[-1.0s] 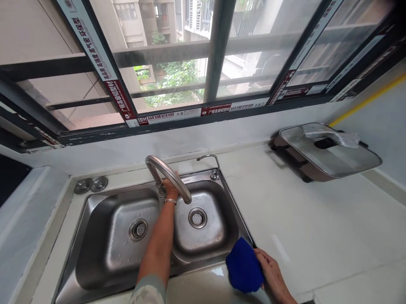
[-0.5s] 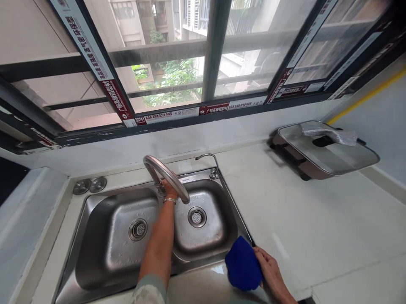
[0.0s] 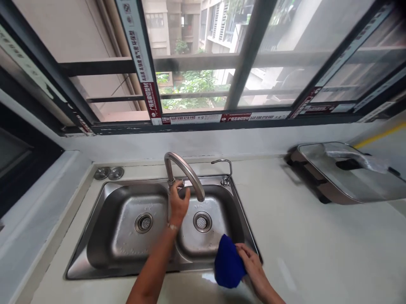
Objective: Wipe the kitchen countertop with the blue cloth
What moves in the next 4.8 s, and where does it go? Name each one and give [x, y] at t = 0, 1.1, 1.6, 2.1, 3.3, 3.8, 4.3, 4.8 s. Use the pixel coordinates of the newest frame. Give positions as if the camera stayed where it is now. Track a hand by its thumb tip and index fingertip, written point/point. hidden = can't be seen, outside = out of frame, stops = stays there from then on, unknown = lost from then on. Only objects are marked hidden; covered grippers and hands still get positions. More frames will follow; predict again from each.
metal faucet lever: [184, 182] [175, 186] stops
left hand: [190, 193]/[184, 185] [152, 280]/[138, 268] [153, 281]/[138, 269] [153, 280]/[138, 269] [153, 278]/[138, 268] stops

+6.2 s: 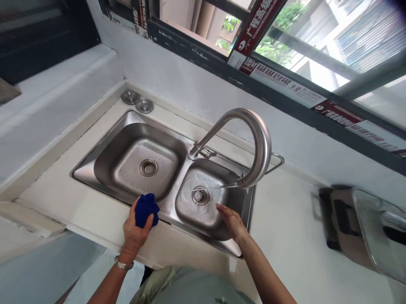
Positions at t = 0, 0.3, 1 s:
blue cloth: [147, 209] [147, 209] [195, 201]
left hand: [151, 213]/[139, 198] [151, 213]/[139, 198] [182, 194]/[194, 192]
right hand: [222, 205]/[218, 206] [218, 186]/[210, 186] [213, 198]/[205, 202]

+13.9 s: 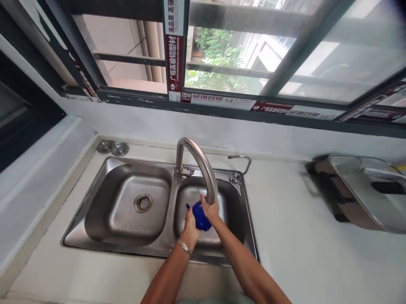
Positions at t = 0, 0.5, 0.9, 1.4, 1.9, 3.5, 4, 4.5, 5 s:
blue cloth: [201, 216] [200, 223] [202, 222] [198, 214] [204, 218] hidden [215, 227] [227, 239] [223, 250]
right hand: [201, 197]/[200, 203] [196, 202]/[196, 208] [199, 200]/[199, 207] [203, 214]/[201, 208] [208, 203]/[206, 210] [197, 212]/[201, 221] [225, 215]/[217, 221] [233, 221]/[233, 226] [237, 219]/[234, 226]

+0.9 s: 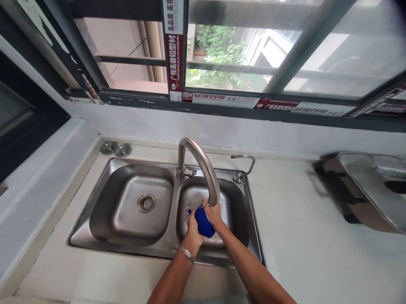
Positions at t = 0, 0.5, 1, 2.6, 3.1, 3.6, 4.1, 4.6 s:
blue cloth: [204, 221] [200, 213] [206, 218] hidden [217, 227] [229, 240] [225, 251] [224, 252]
left hand: [197, 206]/[202, 209] [189, 205]/[187, 199] [203, 198]/[203, 202] [201, 202]/[203, 210] [211, 207]/[210, 210] [218, 261]/[228, 221] [221, 265]/[230, 236] [213, 253]/[221, 232]
right hand: [200, 200]/[201, 207] [205, 214]/[203, 207] [210, 202]/[208, 209] [199, 212]/[203, 221] [227, 215]/[220, 222] [236, 221]/[236, 227] [239, 219]/[237, 226] [242, 248]/[243, 247]

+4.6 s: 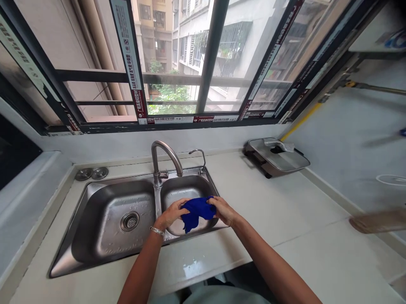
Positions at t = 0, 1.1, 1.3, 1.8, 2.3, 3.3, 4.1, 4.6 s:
blue cloth: [197, 211] [226, 186] [226, 181] [216, 176] [204, 183] [198, 182] [226, 217] [295, 231]
left hand: [190, 213]/[194, 201] [221, 181]/[223, 171] [217, 170]/[227, 159] [220, 163]/[223, 161] [205, 173]/[209, 176] [196, 171]/[195, 173] [223, 209]/[222, 209] [283, 224]/[276, 213]
right hand: [206, 202]/[207, 203] [226, 187]/[216, 189] [230, 181]/[221, 193] [217, 178]/[214, 187] unknown

